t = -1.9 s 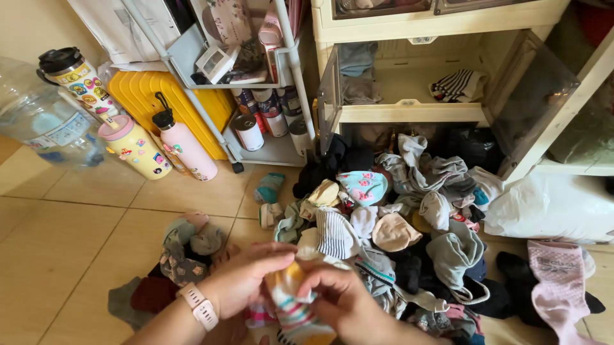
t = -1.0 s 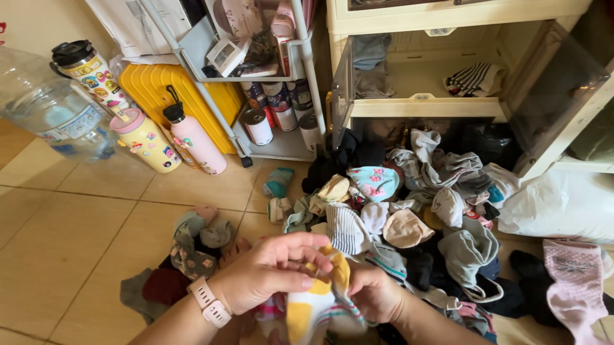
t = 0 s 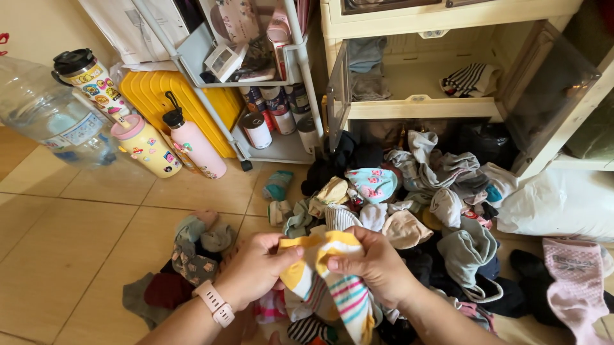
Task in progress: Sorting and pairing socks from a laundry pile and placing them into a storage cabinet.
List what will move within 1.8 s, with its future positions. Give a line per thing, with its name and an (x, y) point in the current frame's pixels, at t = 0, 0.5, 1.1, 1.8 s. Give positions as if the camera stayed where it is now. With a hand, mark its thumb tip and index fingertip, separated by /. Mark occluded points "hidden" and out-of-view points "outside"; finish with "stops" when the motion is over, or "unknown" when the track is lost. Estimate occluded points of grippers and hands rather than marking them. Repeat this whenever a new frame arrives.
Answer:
white socks with yellow trim and colorful stripes: (328, 273) (329, 291) (313, 267) (320, 269)
left hand: (302, 251)/(302, 256) (309, 249)/(308, 273) (292, 231)/(311, 226) (305, 248)/(306, 243)
right hand: (333, 261)/(334, 245) (324, 265)/(322, 257) (330, 273)/(321, 277) (326, 288)/(317, 279)

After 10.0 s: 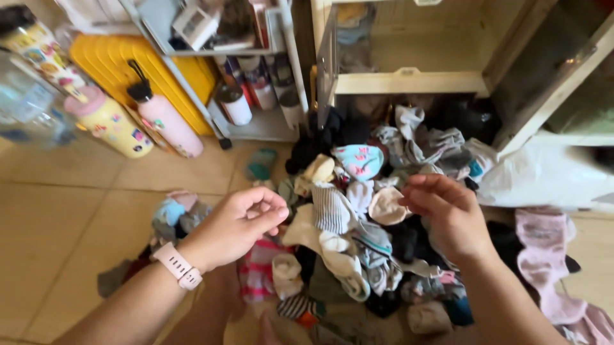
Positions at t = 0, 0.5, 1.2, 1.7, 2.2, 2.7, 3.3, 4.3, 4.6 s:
white Kimony socks with navy cuffs and thin stripes: (331, 210) (331, 210) (331, 210) (308, 221) (277, 251) (286, 235) (288, 233) (337, 240) (317, 240)
gray sock with teal stripe: (374, 241) (368, 239) (245, 211) (194, 239) stops
left hand: (285, 217)/(284, 219) (293, 219)/(297, 223) (255, 233)/(252, 198) (249, 218)/(238, 222) (277, 236)/(282, 235) (242, 235)/(282, 201) (248, 241)/(284, 191) (309, 261)/(322, 259) (296, 240)/(311, 241)
right hand: (416, 193)/(410, 182) (375, 263)/(370, 219) (350, 222)/(350, 197) (316, 248)/(312, 236) (305, 315)/(294, 304) (336, 236)/(335, 190) (350, 229)/(349, 197) (366, 222)/(383, 205) (351, 257)/(359, 240)

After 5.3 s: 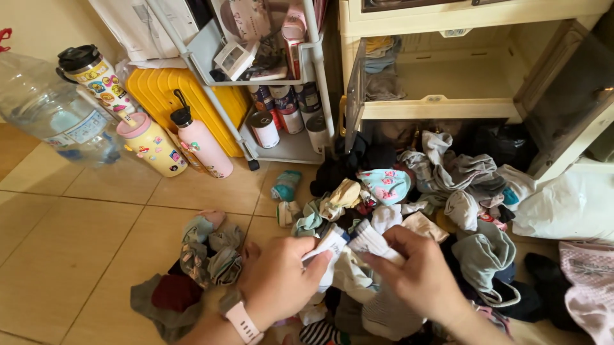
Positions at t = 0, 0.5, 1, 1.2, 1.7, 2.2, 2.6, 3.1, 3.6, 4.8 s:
white Kimony socks with navy cuffs and thin stripes: (350, 257) (356, 262) (364, 250) (360, 249) (370, 257) (364, 263) (364, 261) (366, 258) (350, 232) (365, 238)
left hand: (331, 254)/(321, 264) (353, 260)/(353, 276) (341, 226)/(362, 229) (333, 216)/(357, 219) (356, 230)/(368, 244) (354, 228)/(360, 247) (354, 226)/(360, 245) (345, 219)/(357, 232) (319, 200)/(337, 204) (327, 195)/(354, 190)
right hand: (363, 263)/(376, 263) (355, 283)/(363, 245) (375, 269)/(383, 217) (375, 287)/(366, 259) (383, 263)/(385, 244) (380, 278)/(372, 264) (377, 274)/(375, 263) (381, 269)/(388, 264) (455, 236)/(460, 236) (612, 146)/outside

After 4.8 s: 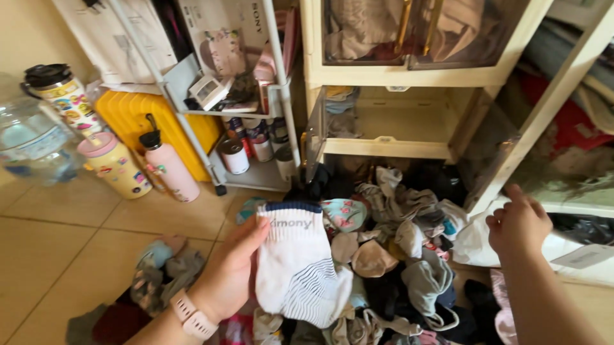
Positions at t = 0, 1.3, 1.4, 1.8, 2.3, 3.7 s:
white Kimony socks with navy cuffs and thin stripes: (297, 264) (284, 285) (285, 288) (295, 289) (320, 280) (324, 228)
left hand: (266, 223)/(291, 220) (268, 241)/(278, 230) (270, 243)/(278, 232) (282, 255)/(282, 236) (287, 247)/(308, 264) (312, 226)/(317, 216)
right hand: (505, 190)/(508, 195) (301, 339)/(289, 319) (300, 340)/(288, 321) (307, 316)/(305, 306) (334, 272)/(324, 264) (346, 258)/(337, 231)

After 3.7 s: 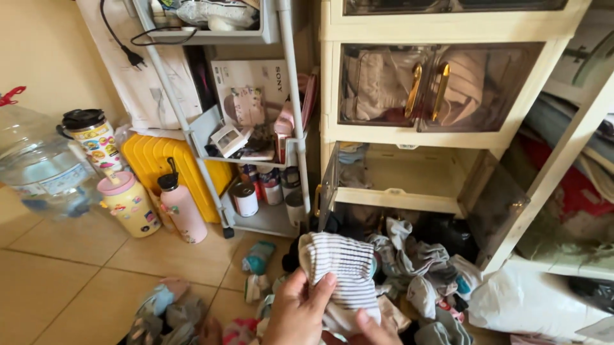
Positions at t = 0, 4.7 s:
white Kimony socks with navy cuffs and thin stripes: (341, 278) (360, 165)
right hand: (363, 311)/(352, 280) (344, 182)/(337, 174)

